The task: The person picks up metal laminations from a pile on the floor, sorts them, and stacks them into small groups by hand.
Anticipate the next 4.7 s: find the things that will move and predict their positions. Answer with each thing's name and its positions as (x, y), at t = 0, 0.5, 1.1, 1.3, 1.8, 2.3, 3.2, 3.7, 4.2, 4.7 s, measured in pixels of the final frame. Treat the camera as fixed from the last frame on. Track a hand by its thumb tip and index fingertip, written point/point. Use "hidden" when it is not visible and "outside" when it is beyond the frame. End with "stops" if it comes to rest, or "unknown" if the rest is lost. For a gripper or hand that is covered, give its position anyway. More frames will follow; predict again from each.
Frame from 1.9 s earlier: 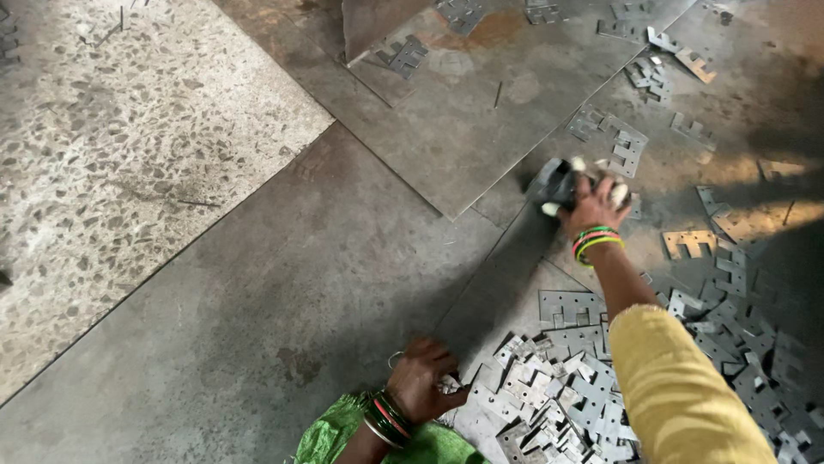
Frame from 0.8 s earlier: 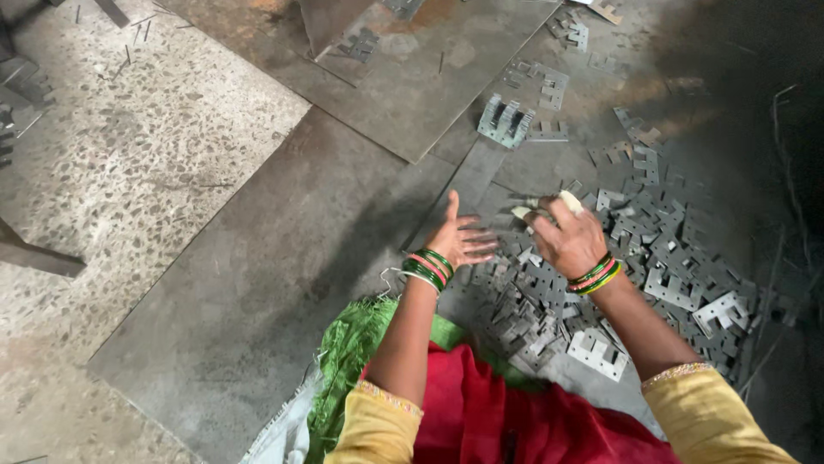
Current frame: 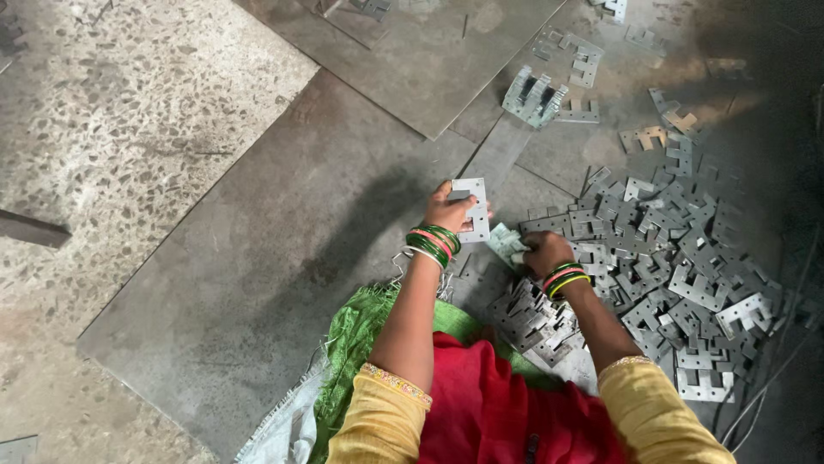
small stack of E-shaped metal laminations: (470, 210) (460, 195) (477, 225) (466, 229) (500, 142) (522, 113) stops
left hand: (473, 201)/(473, 188) (466, 196)/(455, 172) (470, 195)/(462, 209) (465, 185)/(452, 180) (455, 218)/(447, 215) (472, 215)/(464, 199) (529, 276)/(532, 275) (531, 247)/(528, 234) (524, 323)/(567, 284) (521, 328)/(537, 298)
right hand: (519, 256)/(521, 239) (532, 224)/(529, 212) (470, 240)/(494, 197) (468, 248)/(476, 210) (514, 152)/(520, 132) (537, 173)/(558, 140) (564, 274)/(588, 258) (603, 266)/(622, 249) (625, 284)/(629, 272) (610, 304)/(631, 279)

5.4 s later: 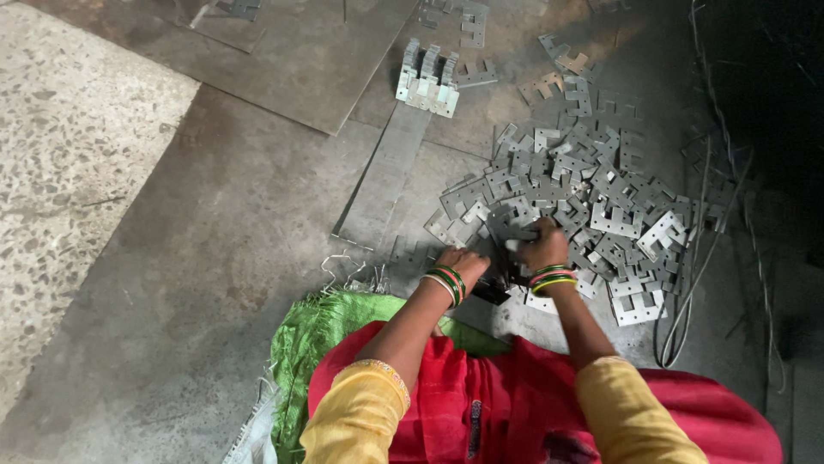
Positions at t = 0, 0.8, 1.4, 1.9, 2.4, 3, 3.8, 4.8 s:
bundle of E-shaped metal laminations: (497, 268) (486, 272) (474, 283) (470, 271) (469, 274) (465, 282) (390, 96) (412, 99)
left hand: (465, 280)/(477, 268) (465, 262)/(473, 249) (483, 241)/(469, 267) (445, 213)/(465, 221) (453, 214)/(465, 225) (485, 231)/(464, 211) (489, 276)/(478, 225) (421, 201)/(413, 198)
right hand: (520, 246)/(532, 229) (506, 307)/(509, 290) (477, 294)/(497, 264) (466, 286)/(493, 247) (479, 288)/(501, 247) (465, 291)/(476, 268) (422, 124)/(419, 99) (469, 205)/(459, 182)

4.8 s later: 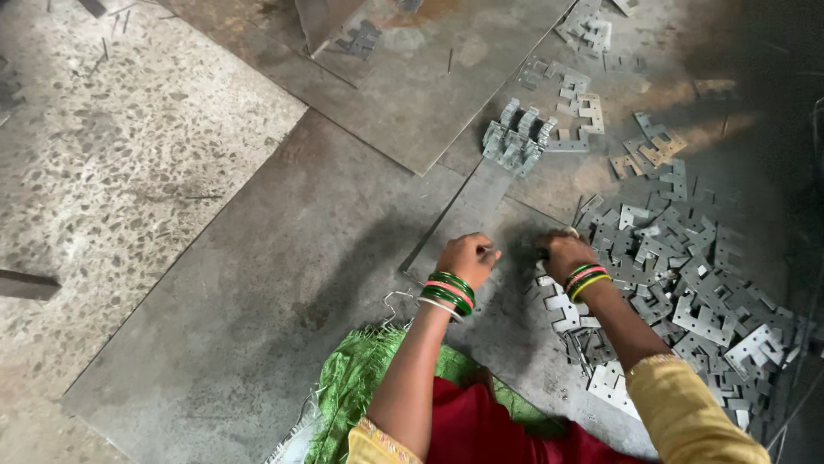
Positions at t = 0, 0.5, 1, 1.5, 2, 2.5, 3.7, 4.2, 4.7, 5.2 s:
loose stack of E-shaped metal laminations: hidden (483, 254) (480, 258) (471, 246) (511, 267) (509, 270) (513, 265) (516, 265) (507, 265) (516, 256)
left hand: (499, 251)/(491, 246) (473, 218)/(491, 238) (462, 214)/(468, 238) (478, 245)/(473, 227) (505, 219)/(508, 233) (499, 217)/(528, 247) (524, 249)/(519, 239) (509, 220)/(530, 246) (504, 219)/(517, 236) (501, 211)/(532, 216)
right hand: (544, 263)/(537, 237) (512, 289)/(519, 264) (516, 265)/(503, 236) (484, 328)/(481, 301) (572, 280)/(570, 266) (542, 304)/(570, 287) (609, 274)/(609, 259) (596, 293)/(577, 276) (592, 279)/(593, 255) (521, 335)/(533, 311)

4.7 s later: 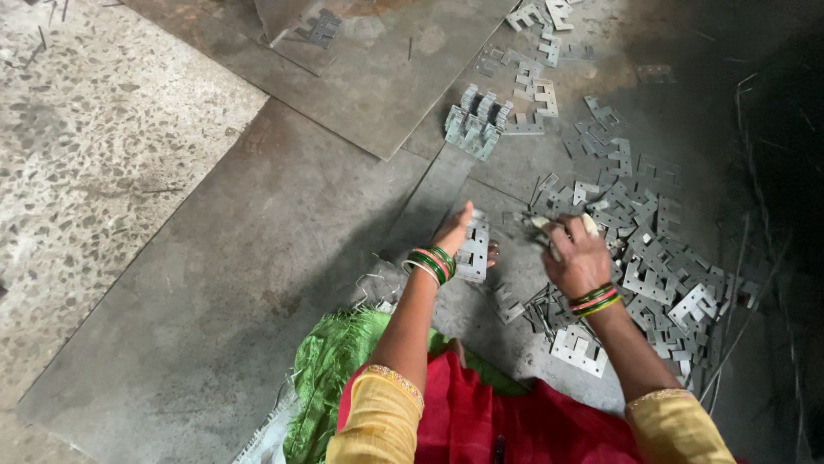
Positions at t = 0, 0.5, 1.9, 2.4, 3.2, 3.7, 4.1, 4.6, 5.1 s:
loose stack of E-shaped metal laminations: (472, 247) (480, 235) (516, 258) (505, 249) (529, 268) (530, 272) (521, 268) stops
left hand: (467, 204)/(480, 220) (464, 194)/(492, 198) (478, 228)/(514, 219) (471, 215)/(510, 225) (526, 233)/(542, 250) (541, 249)/(547, 257) (533, 243)/(533, 248) (531, 243)/(528, 244) (518, 234)/(520, 241)
right hand: (548, 250)/(548, 228) (489, 313)/(499, 290) (635, 325)/(639, 311) (607, 315)/(608, 312) (628, 281)/(623, 271) (596, 280)/(586, 249) (591, 318)/(587, 307) (593, 300)/(584, 294) (561, 253)/(546, 244)

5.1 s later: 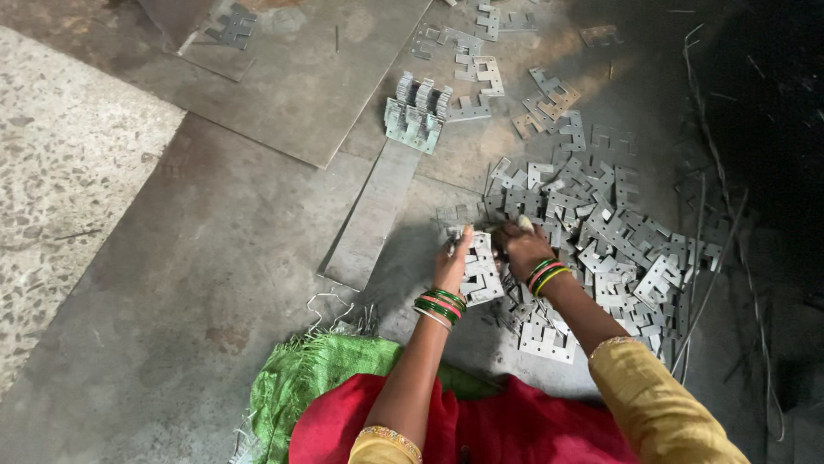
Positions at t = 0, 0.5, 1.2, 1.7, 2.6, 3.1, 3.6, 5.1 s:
left hand: (468, 233)/(472, 238) (447, 226)/(481, 243) (472, 235)/(491, 250) (482, 253)/(488, 243) (471, 235)/(485, 244) (456, 229)/(478, 233) (442, 225)/(487, 240) (470, 228)/(485, 240)
right hand: (516, 246)/(501, 237) (535, 254)/(526, 236) (558, 262)/(563, 239) (567, 278)/(574, 263) (559, 300)/(543, 272) (543, 294)/(545, 273) (524, 316)/(512, 286) (587, 295)/(598, 270)

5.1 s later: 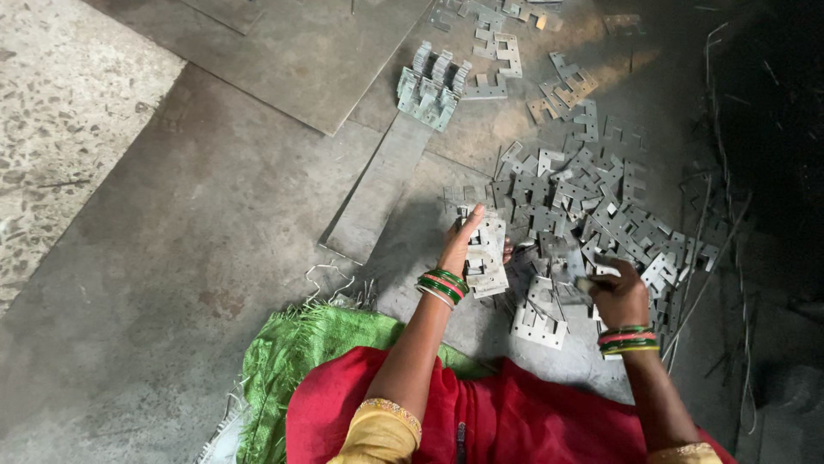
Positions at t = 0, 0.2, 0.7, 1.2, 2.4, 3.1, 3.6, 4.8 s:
loose stack of E-shaped metal laminations: (485, 253) (486, 256) (481, 250) (483, 256) (482, 251) (494, 264) (486, 254) (408, 244)
left hand: (477, 210)/(490, 223) (480, 212)/(486, 215) (470, 208)/(487, 221) (482, 213)/(486, 210) (484, 223)/(489, 224) (502, 242)/(504, 236) (489, 227)/(494, 227) (389, 216)/(407, 205)
right hand: (587, 284)/(599, 260) (556, 265)/(560, 242) (525, 348)/(535, 309) (570, 293)/(568, 274) (576, 312)/(584, 293) (543, 308)/(519, 290) (515, 295)/(511, 263) (501, 307)/(503, 271)

